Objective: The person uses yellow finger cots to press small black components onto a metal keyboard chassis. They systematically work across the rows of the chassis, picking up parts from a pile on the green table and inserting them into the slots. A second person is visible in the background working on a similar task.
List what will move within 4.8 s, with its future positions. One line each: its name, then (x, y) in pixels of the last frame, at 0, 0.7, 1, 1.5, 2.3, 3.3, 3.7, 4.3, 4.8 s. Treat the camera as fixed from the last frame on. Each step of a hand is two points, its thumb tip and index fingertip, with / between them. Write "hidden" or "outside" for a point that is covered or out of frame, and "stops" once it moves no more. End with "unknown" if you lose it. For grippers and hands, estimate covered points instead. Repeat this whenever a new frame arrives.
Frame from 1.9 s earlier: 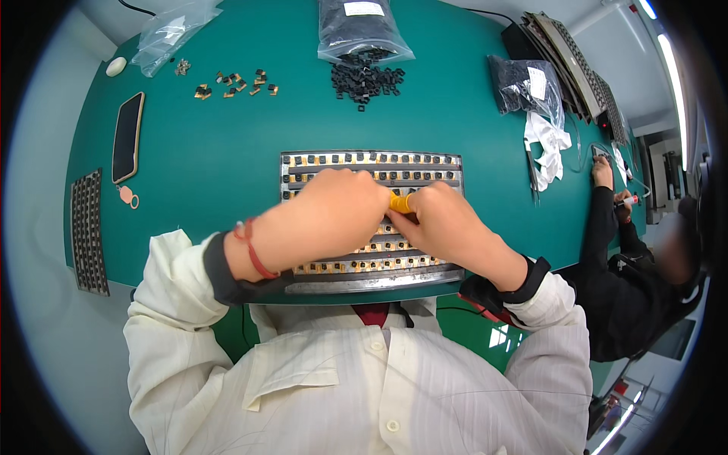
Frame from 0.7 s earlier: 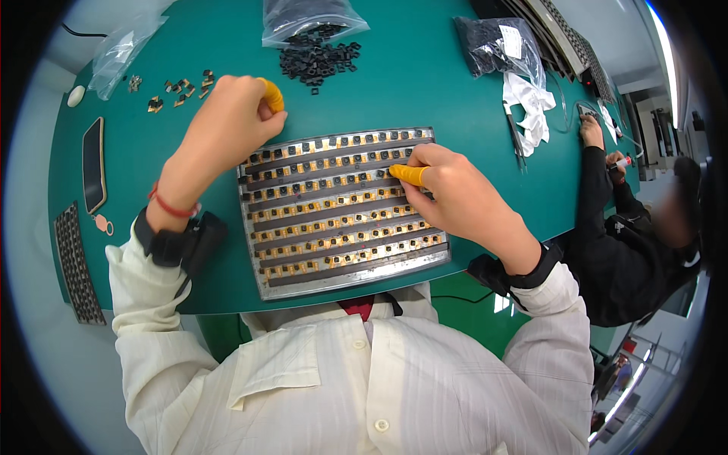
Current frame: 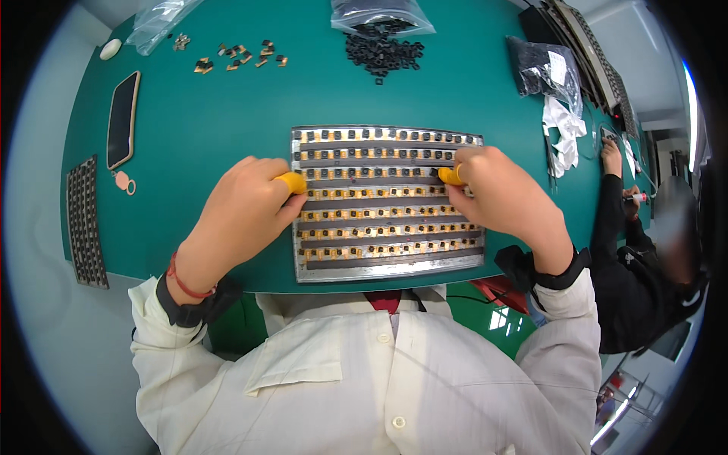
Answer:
small black square component: hidden hidden hidden (349, 92) (332, 99) (318, 191) (316, 192) stops
small black square component: hidden hidden hidden (376, 106) (427, 110) (418, 120) (476, 196) stops
left hand: (302, 199)/(291, 189) (303, 210)/(277, 211) (288, 137)/(285, 117) (350, 99)/(338, 85) (333, 102)/(327, 91) (313, 198)/(307, 187) (313, 220)/(278, 230) (314, 119)/(303, 99) (364, 99)/(349, 89)
right hand: (461, 188)/(465, 187) (426, 79)/(421, 67) (400, 73)/(389, 59) (382, 115)/(391, 102) (435, 112)/(431, 101) (428, 121)/(428, 112) (483, 203)/(485, 191) (461, 204)/(482, 220) (474, 163)/(481, 158)

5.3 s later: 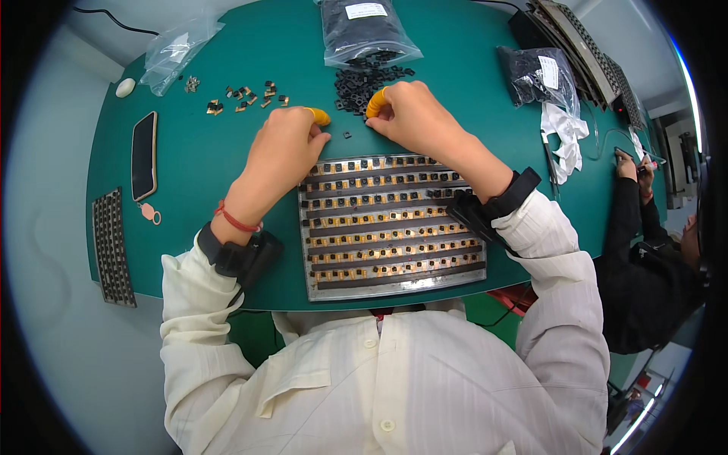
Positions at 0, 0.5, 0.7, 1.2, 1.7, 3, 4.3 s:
small black square component: (347, 134) (347, 136) (335, 197) (338, 224) hidden (330, 221) (330, 221)
small black square component: (366, 119) (375, 133) (398, 143) (473, 213) (460, 214) hidden hidden
small black square component: hidden hidden hidden hidden hidden (342, 135) (349, 221)
small black square component: hidden hidden hidden hidden hidden (376, 124) (451, 203)
left hand: (323, 135)/(315, 126) (347, 137)/(337, 126) (335, 200)/(327, 190) (329, 233)/(314, 230) (333, 243)/(299, 245) (327, 128)/(322, 119) (343, 229)/(334, 225)
right hand: (372, 125)/(375, 115) (380, 135)/(382, 125) (405, 146)/(406, 134) (478, 220)/(482, 209) (458, 228)/(473, 229) (385, 121)/(381, 113) (458, 210)/(461, 197)

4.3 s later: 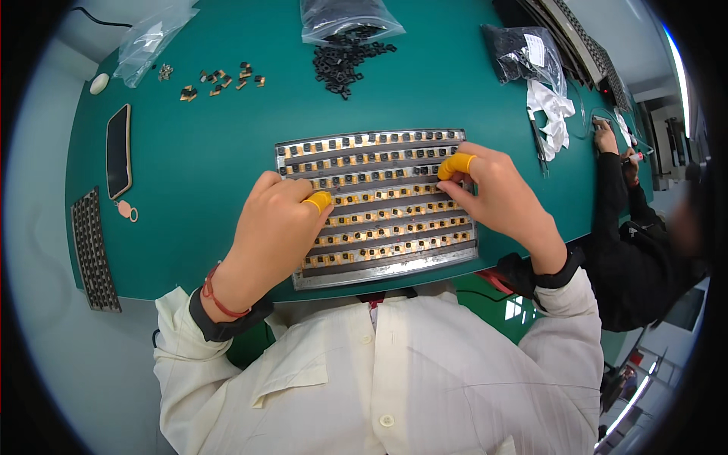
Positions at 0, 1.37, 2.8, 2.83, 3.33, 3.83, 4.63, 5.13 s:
small black square component: hidden hidden (337, 118) (336, 116) (335, 110) (335, 195) (337, 198) (338, 201)
small black square component: hidden hidden hidden hidden hidden (374, 110) (424, 189) (426, 196)
left hand: (327, 212)/(317, 208) (315, 114)/(314, 107) (329, 115)/(321, 108) (326, 113)/(318, 105) (338, 115)/(324, 107) (337, 196)/(330, 187) (353, 232)/(315, 234) (313, 99)/(303, 85)
right hand: (447, 188)/(449, 175) (442, 178)/(451, 171) (381, 114)/(384, 106) (380, 114)/(384, 106) (383, 112)/(385, 109) (382, 112)/(382, 105) (434, 193)/(439, 188) (431, 208)/(447, 209)

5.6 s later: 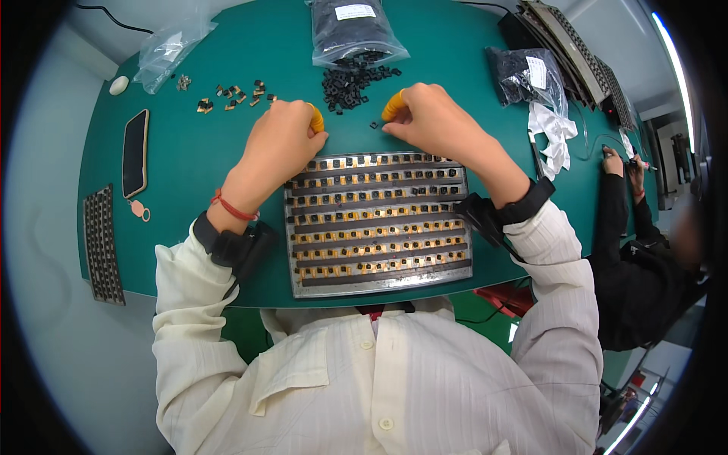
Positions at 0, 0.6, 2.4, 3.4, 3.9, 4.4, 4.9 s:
small black square component: (373, 124) (376, 122) (423, 209) (423, 209) hidden hidden hidden
small black square component: (322, 132) (337, 185) (351, 215) stops
small black square component: hidden hidden (335, 132) (327, 134) (357, 209) (360, 211) (362, 213)
small black square component: hidden hidden hidden (370, 120) (367, 126) (378, 153) (400, 211)
left hand: (321, 134)/(312, 129) (333, 187)/(325, 178) (331, 131)/(324, 123) (323, 137)/(321, 128) (354, 211)/(347, 201) (363, 236)/(355, 234) (364, 243)/(347, 235)
right hand: (389, 127)/(393, 118) (380, 123)/(381, 111) (397, 122)/(398, 110) (374, 125)/(381, 115) (374, 125)/(376, 120) (386, 157)/(390, 150) (408, 221)/(416, 218)

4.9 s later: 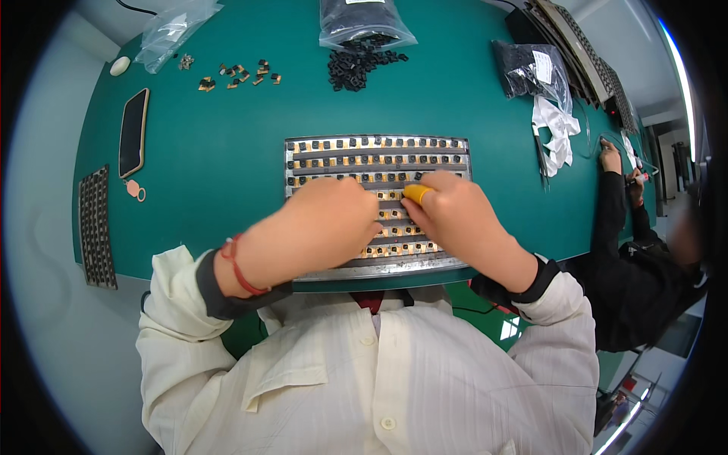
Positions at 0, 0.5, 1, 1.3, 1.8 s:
small black square component: hidden hidden (360, 88) (369, 111) (374, 118)
left hand: (365, 227)/(349, 219) (339, 99)/(324, 84) (347, 119)/(333, 107) (342, 118)/(334, 114) (331, 117)/(325, 107)
right hand: (411, 206)/(419, 204) (399, 200)/(423, 201) (366, 92)/(373, 80) (377, 113)/(374, 105) (395, 115)/(390, 105)

